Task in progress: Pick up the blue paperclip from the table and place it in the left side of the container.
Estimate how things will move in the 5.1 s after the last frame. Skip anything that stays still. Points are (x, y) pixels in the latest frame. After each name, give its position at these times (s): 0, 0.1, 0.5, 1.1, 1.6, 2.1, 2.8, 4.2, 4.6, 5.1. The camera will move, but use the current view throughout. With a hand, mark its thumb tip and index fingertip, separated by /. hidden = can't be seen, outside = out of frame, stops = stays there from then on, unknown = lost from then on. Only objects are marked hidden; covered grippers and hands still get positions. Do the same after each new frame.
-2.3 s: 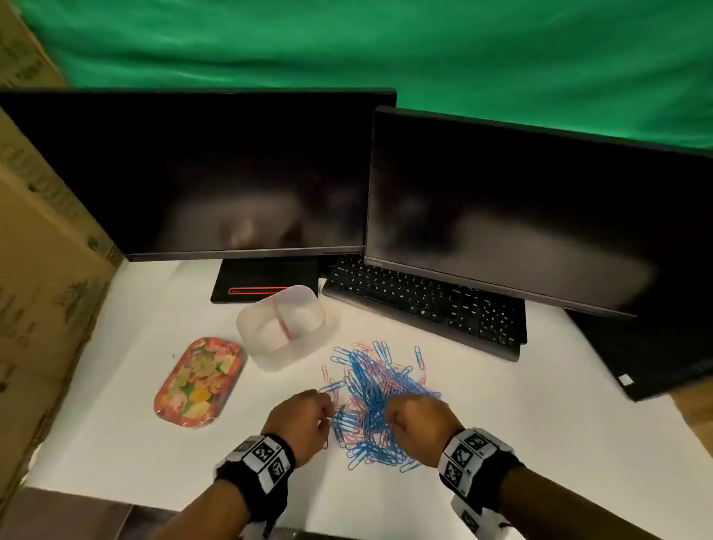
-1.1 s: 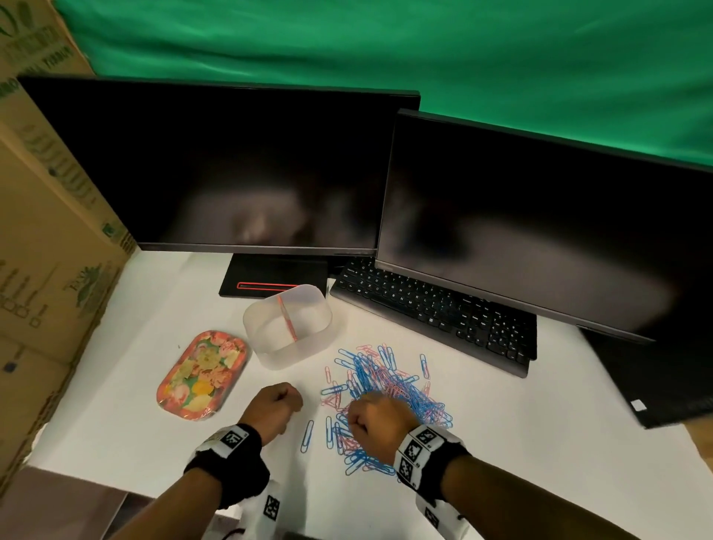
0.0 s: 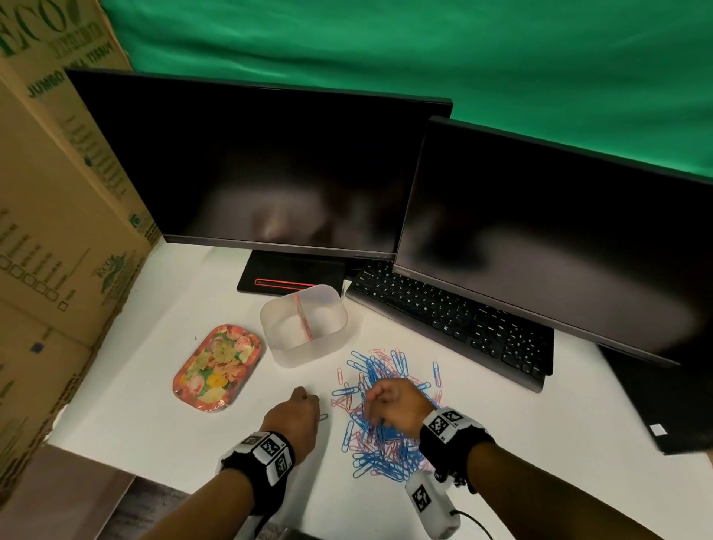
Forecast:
bunch of blue paperclips: hidden hidden (393, 405) (372, 385) (290, 332) stops
left hand: (310, 417)/(311, 415) (312, 419)/(314, 414) (318, 418)/(320, 405) (316, 376)/(327, 363) (280, 296)/(282, 298) (342, 403)/(339, 406) (341, 417)/(335, 410) (342, 373)/(351, 366) (347, 370)/(350, 371) (343, 374)/(356, 355)
right hand: (373, 412)/(367, 407) (374, 407)/(369, 404) (391, 390)/(384, 390) (356, 376)/(355, 378) (290, 311)/(289, 309) (385, 376)/(377, 381) (383, 400)/(396, 400) (397, 384)/(394, 391) (375, 381)/(383, 374) (393, 369)/(399, 381)

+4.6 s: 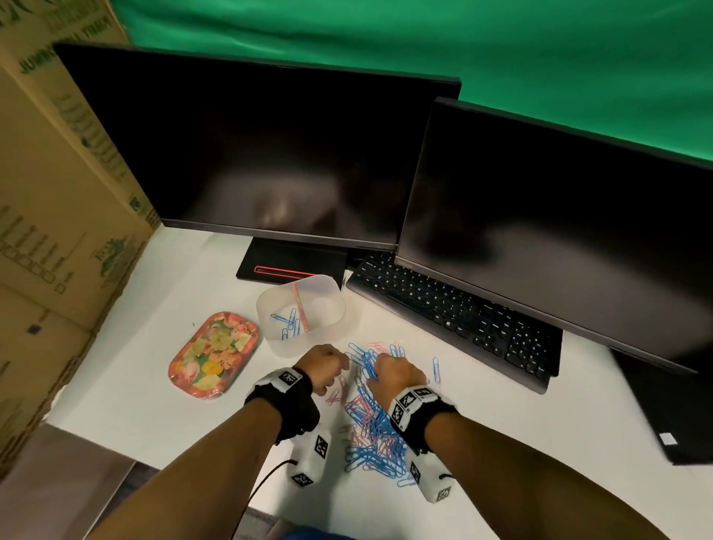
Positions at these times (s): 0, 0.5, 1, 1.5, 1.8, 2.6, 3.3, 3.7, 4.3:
bunch of blue paperclips: hidden hidden hidden (325, 317) (269, 294) hidden hidden hidden hidden
bunch of blue paperclips: hidden hidden hidden (366, 327) (291, 303) hidden hidden hidden hidden
left hand: (343, 363)/(345, 365) (339, 367)/(353, 348) (346, 361)/(346, 364) (313, 320)/(326, 317) (262, 307)/(273, 306) (268, 302)/(281, 303) (335, 369)/(336, 361) (324, 359)/(337, 354) (349, 374)/(358, 373)
right hand: (371, 375)/(380, 368) (390, 364)/(395, 376) (404, 357)/(409, 370) (360, 321)/(361, 326) (293, 301)/(289, 301) (329, 299)/(316, 299) (382, 388)/(380, 392) (366, 381)/(375, 375) (405, 353)/(406, 356)

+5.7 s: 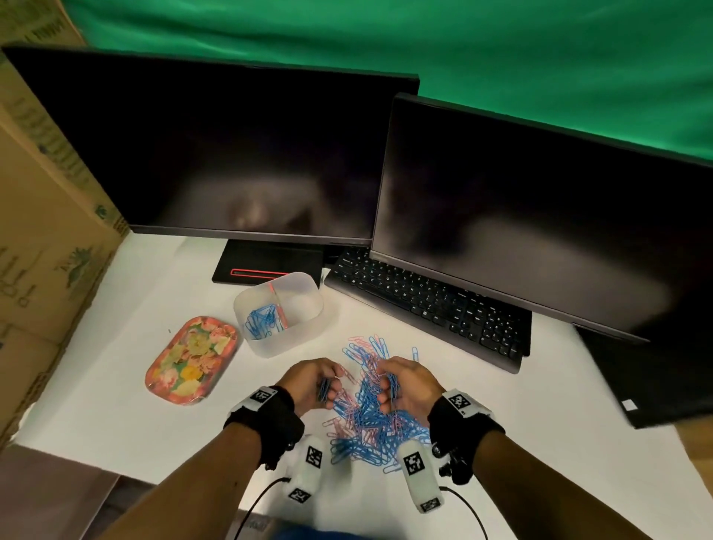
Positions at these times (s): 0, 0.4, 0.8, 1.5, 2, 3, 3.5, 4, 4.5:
bunch of blue paperclips: (391, 387) (389, 390) (387, 392) (398, 383) (407, 376) hidden hidden hidden hidden
left hand: (330, 378)/(340, 378) (356, 417)/(347, 421) (345, 392)/(342, 394) (344, 394)/(336, 397) (338, 374)/(345, 376) (255, 291)/(264, 291) (330, 399)/(337, 394) (322, 390)/(327, 390) (318, 385)/(315, 388)
right hand: (380, 364)/(377, 373) (374, 420)/(368, 401) (374, 399)/(374, 397) (386, 378)/(390, 384) (389, 360)/(385, 360) (313, 303)/(306, 297) (401, 401)/(391, 406) (361, 404)/(353, 404) (342, 403)/(339, 392)

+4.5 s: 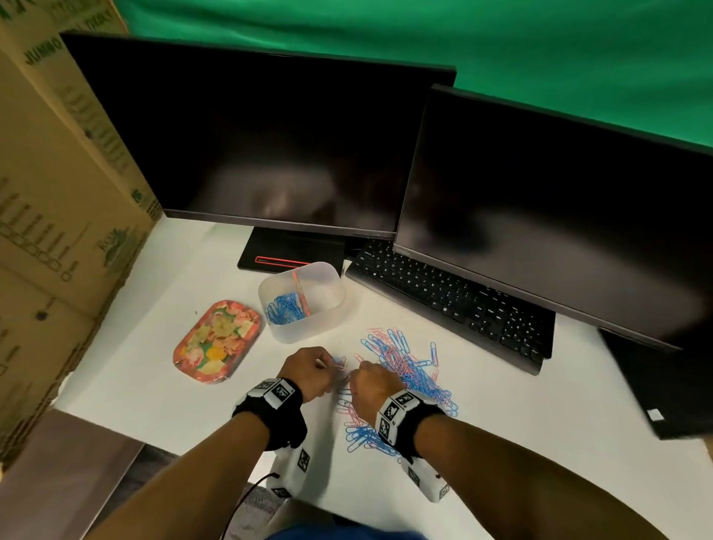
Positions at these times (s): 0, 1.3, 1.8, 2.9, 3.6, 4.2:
left hand: (338, 372)/(334, 375) (353, 375)/(351, 366) (358, 422)/(357, 423) (351, 416)/(348, 412) (281, 318)/(282, 311) (284, 287)/(282, 279)
right hand: (359, 392)/(356, 381) (403, 382)/(390, 370) (377, 434)/(378, 423) (398, 404)/(392, 399) (314, 313)/(311, 315) (343, 308)/(337, 302)

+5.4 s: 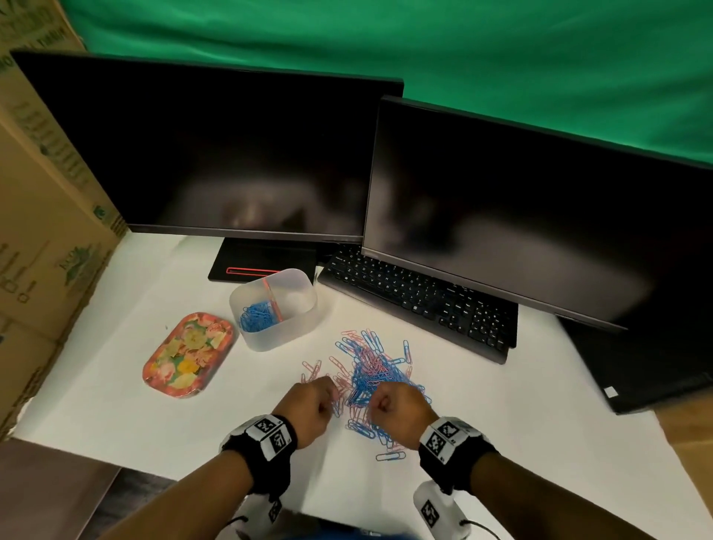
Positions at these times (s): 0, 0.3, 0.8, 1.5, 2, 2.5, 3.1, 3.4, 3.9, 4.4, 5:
bunch of blue paperclips: hidden (336, 399) hidden hidden hidden (296, 375) (280, 371) (259, 308) hidden hidden hidden
left hand: (324, 407)/(336, 405) (345, 408)/(347, 409) (337, 421)/(334, 423) (314, 388)/(323, 380) (308, 387)/(309, 388) (299, 368)/(306, 369) (288, 340)/(293, 359) (250, 287)/(262, 300) (244, 270)/(245, 279) (353, 386)/(361, 386) (350, 388)/(351, 381)
right hand: (375, 412)/(371, 413) (384, 400)/(375, 388) (367, 430)/(367, 430) (354, 429)/(351, 420) (358, 423)/(355, 422) (359, 408)/(355, 406) (344, 422)/(336, 415) (294, 328)/(290, 335) (265, 289)/(262, 287) (395, 401)/(390, 406) (393, 480)/(393, 466)

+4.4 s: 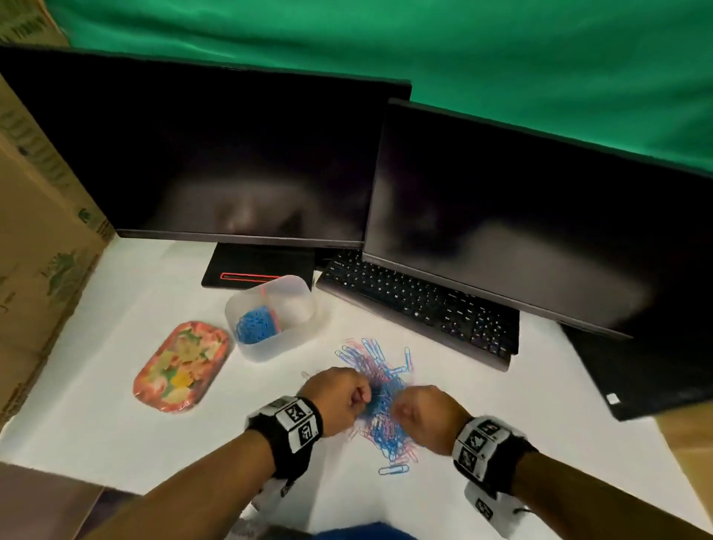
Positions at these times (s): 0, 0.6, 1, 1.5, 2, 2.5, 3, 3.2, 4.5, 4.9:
bunch of blue paperclips: hidden hidden hidden hidden hidden (385, 362) (423, 355) (424, 342) hidden hidden
left hand: (357, 400)/(366, 401) (353, 401)/(354, 393) (341, 385)/(350, 389) (313, 381)/(325, 367) (324, 372)/(326, 374) (363, 395)/(356, 385) (350, 387)/(347, 386) (353, 383)/(358, 383) (248, 290)/(248, 296) (333, 366)/(338, 366)
right hand: (402, 416)/(395, 421) (398, 497)/(398, 483) (426, 412)/(413, 397) (377, 394)/(369, 385) (363, 384)/(354, 376) (373, 364)/(372, 366) (415, 347)/(415, 349) (425, 333)/(425, 335) (259, 296)/(260, 297) (386, 356)/(377, 360)

